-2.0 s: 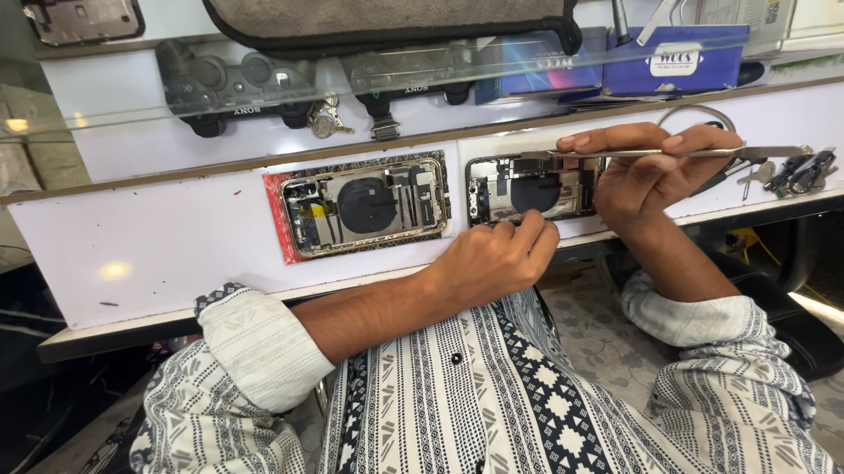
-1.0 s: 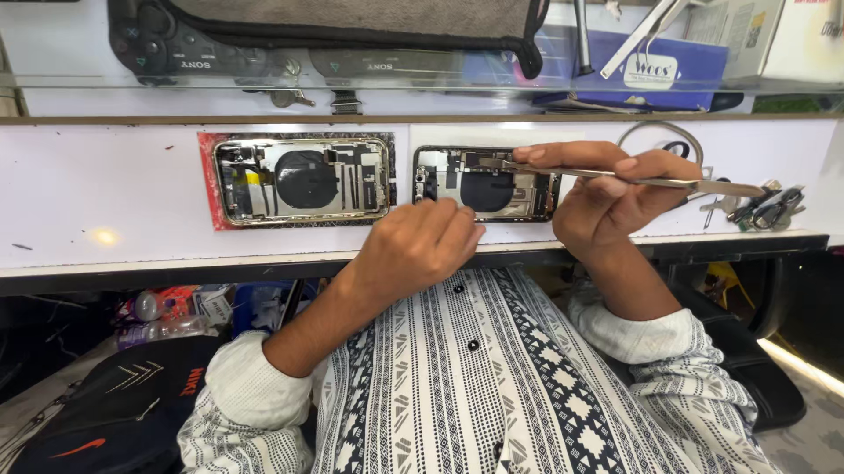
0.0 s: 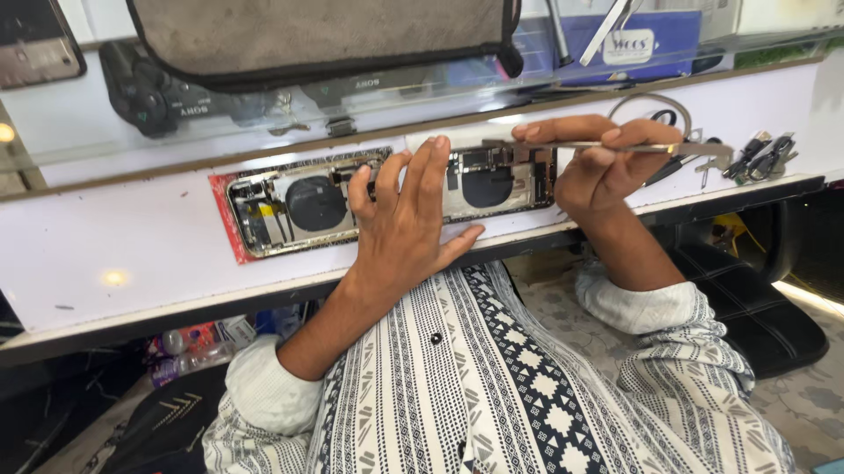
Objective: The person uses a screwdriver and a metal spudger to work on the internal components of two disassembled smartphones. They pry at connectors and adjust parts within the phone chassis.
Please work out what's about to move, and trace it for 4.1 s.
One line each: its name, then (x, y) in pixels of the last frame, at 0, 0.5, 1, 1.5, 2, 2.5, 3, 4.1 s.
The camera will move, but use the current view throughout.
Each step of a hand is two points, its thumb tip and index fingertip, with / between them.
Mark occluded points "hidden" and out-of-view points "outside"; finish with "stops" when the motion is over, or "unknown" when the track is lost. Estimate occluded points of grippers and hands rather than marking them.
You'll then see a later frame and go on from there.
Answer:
metal spudger with flat blade: (612, 146) (615, 142) (601, 181) (592, 183) (575, 180) (584, 195) (591, 201) (621, 174)
left hand: (485, 226)/(441, 148) (490, 218)/(445, 148) (512, 197)/(491, 160) (496, 184)/(494, 168) (501, 190)/(494, 177) (494, 199)/(495, 185) (486, 221)/(498, 194) (520, 240)/(473, 234)
right hand: (600, 152)/(609, 133) (595, 142)/(605, 127) (566, 177)/(593, 162) (585, 214)/(597, 163) (656, 260)/(643, 243) (607, 255)/(596, 251) (623, 255)/(614, 250) (624, 172)/(599, 176)

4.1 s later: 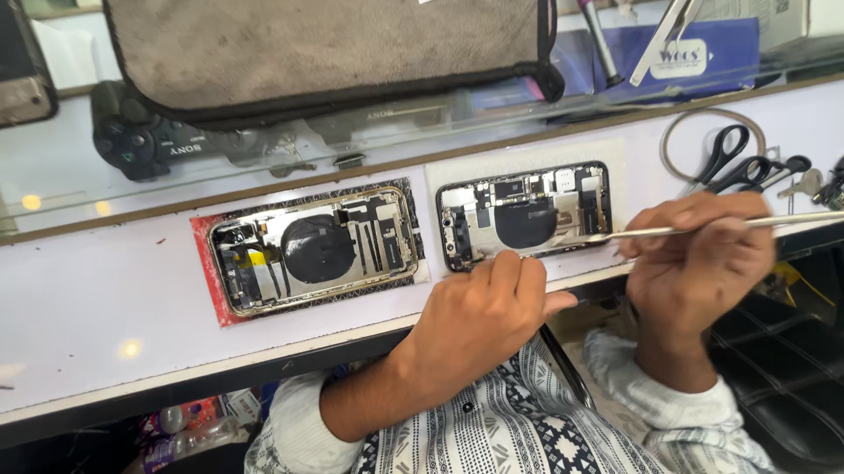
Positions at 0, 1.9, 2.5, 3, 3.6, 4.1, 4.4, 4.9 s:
metal spudger with flat blade: (705, 228) (618, 143) (655, 175) (638, 178) (622, 176) (620, 168) (623, 164) (627, 161)
right hand: (712, 226)/(671, 228) (581, 170)/(571, 146) (546, 191)/(553, 181) (526, 171)/(543, 173) (513, 172)/(527, 171) (519, 178)/(523, 167) (526, 179)/(526, 166) (562, 178)/(543, 151)

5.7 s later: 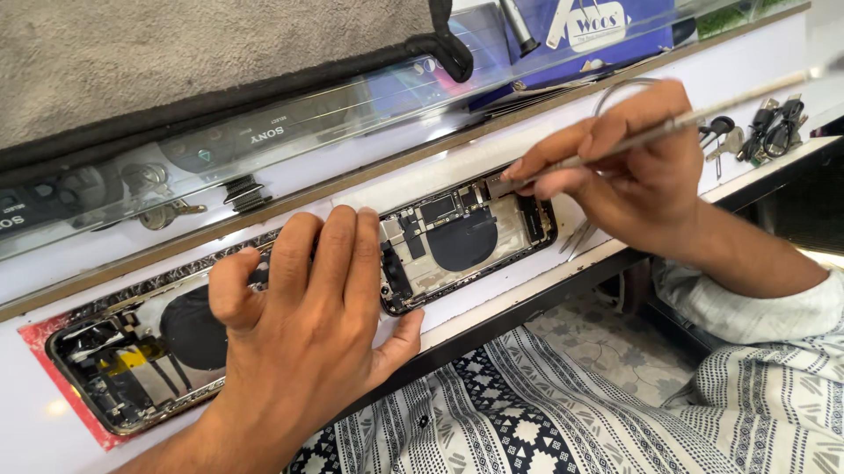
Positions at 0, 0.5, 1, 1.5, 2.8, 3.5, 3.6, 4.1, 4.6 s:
metal spudger with flat blade: (659, 130) (661, 177) (652, 193) (636, 185) (620, 166) (626, 181) (622, 160) stops
right hand: (548, 177)/(591, 133) (532, 202)/(564, 173) (528, 195)/(559, 194) (512, 191)/(542, 164) (501, 193)/(525, 176) (534, 187)/(531, 183) (533, 176)/(544, 163) (514, 184)/(536, 159) (500, 192)/(522, 167)

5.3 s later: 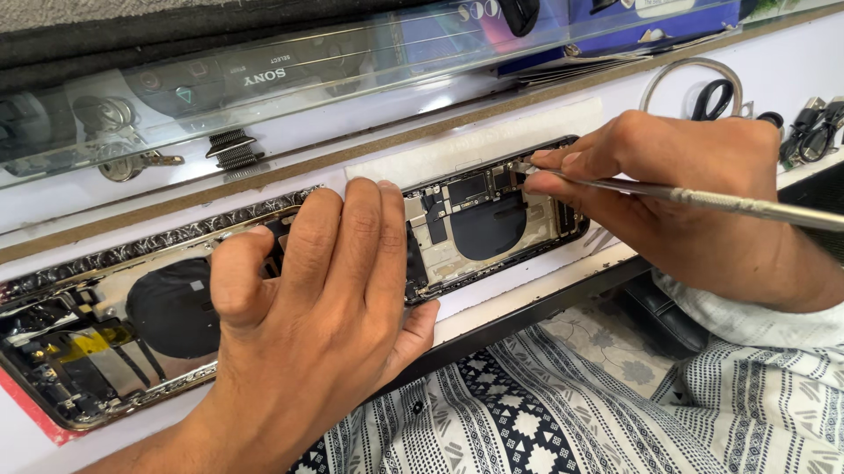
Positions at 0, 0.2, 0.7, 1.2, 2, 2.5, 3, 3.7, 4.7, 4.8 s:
metal spudger with flat blade: (705, 199) (709, 190) (702, 146) (710, 177) (714, 195) (713, 204) (716, 175) (709, 198) (706, 171) (708, 156)
right hand: (543, 192)/(579, 171) (548, 190)/(580, 176) (546, 183)/(583, 170) (552, 188)/(576, 175) (556, 193)/(576, 176) (567, 203)/(566, 183) (570, 184)/(591, 172) (554, 186)/(556, 167) (568, 174)/(555, 168) (575, 169)/(571, 160)

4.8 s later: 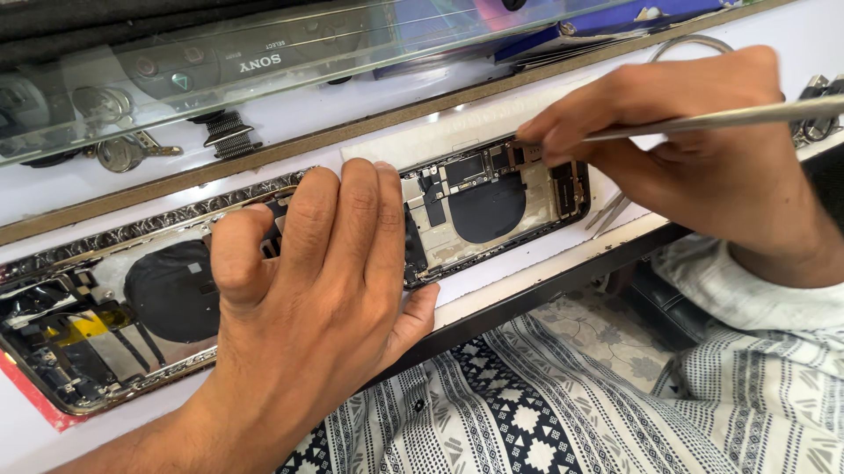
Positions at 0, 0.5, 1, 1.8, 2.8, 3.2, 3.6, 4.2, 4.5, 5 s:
metal spudger with flat blade: (699, 122) (693, 133) (697, 179) (689, 130) (700, 136) (701, 151) (680, 223) (655, 203) (718, 138) (650, 88)
left hand: (422, 283)/(360, 184) (422, 276)/(354, 182) (425, 275)/(358, 176) (423, 279)/(353, 181) (428, 283)/(352, 182) (426, 285)/(351, 183) (428, 279)/(353, 176) (429, 282)/(352, 181) (431, 287)/(353, 185) (452, 307)/(370, 179)
right hand: (567, 144)/(562, 134) (552, 143)/(552, 139) (554, 158)/(542, 146) (549, 154)/(537, 146) (557, 152)/(560, 140) (546, 150)/(548, 146) (551, 168)/(529, 150) (561, 166)/(530, 160) (595, 151)/(579, 148) (540, 144)/(560, 122)

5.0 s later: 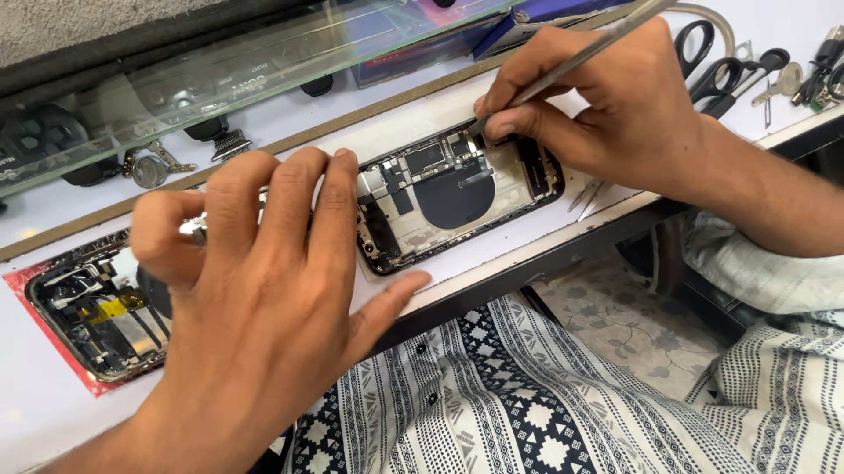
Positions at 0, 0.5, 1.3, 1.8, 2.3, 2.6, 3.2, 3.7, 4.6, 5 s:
metal spudger with flat blade: (587, 54) (611, 70) (630, 86) (608, 116) (620, 152) (622, 130) (637, 113) (630, 87) (616, 120) (616, 143)
open phone chassis with black frame: (458, 188) (458, 188) (458, 188) (458, 188) (458, 188) (458, 188) (454, 206) stops
left hand: (412, 284)/(320, 164) (419, 275)/(349, 155) (424, 270)/(344, 170) (407, 328)/(407, 278) (458, 324)/(431, 302) (470, 280)/(476, 234) (456, 254)/(471, 215) (447, 244)/(464, 201) stops
right hand: (490, 121)/(504, 98) (473, 138)/(490, 116) (499, 145)/(495, 130) (508, 140)/(494, 134) (519, 151)/(494, 148) (512, 149)/(492, 139) (518, 141)/(541, 119) (507, 144)/(516, 120) (489, 152)/(505, 124) (478, 159)/(490, 127)

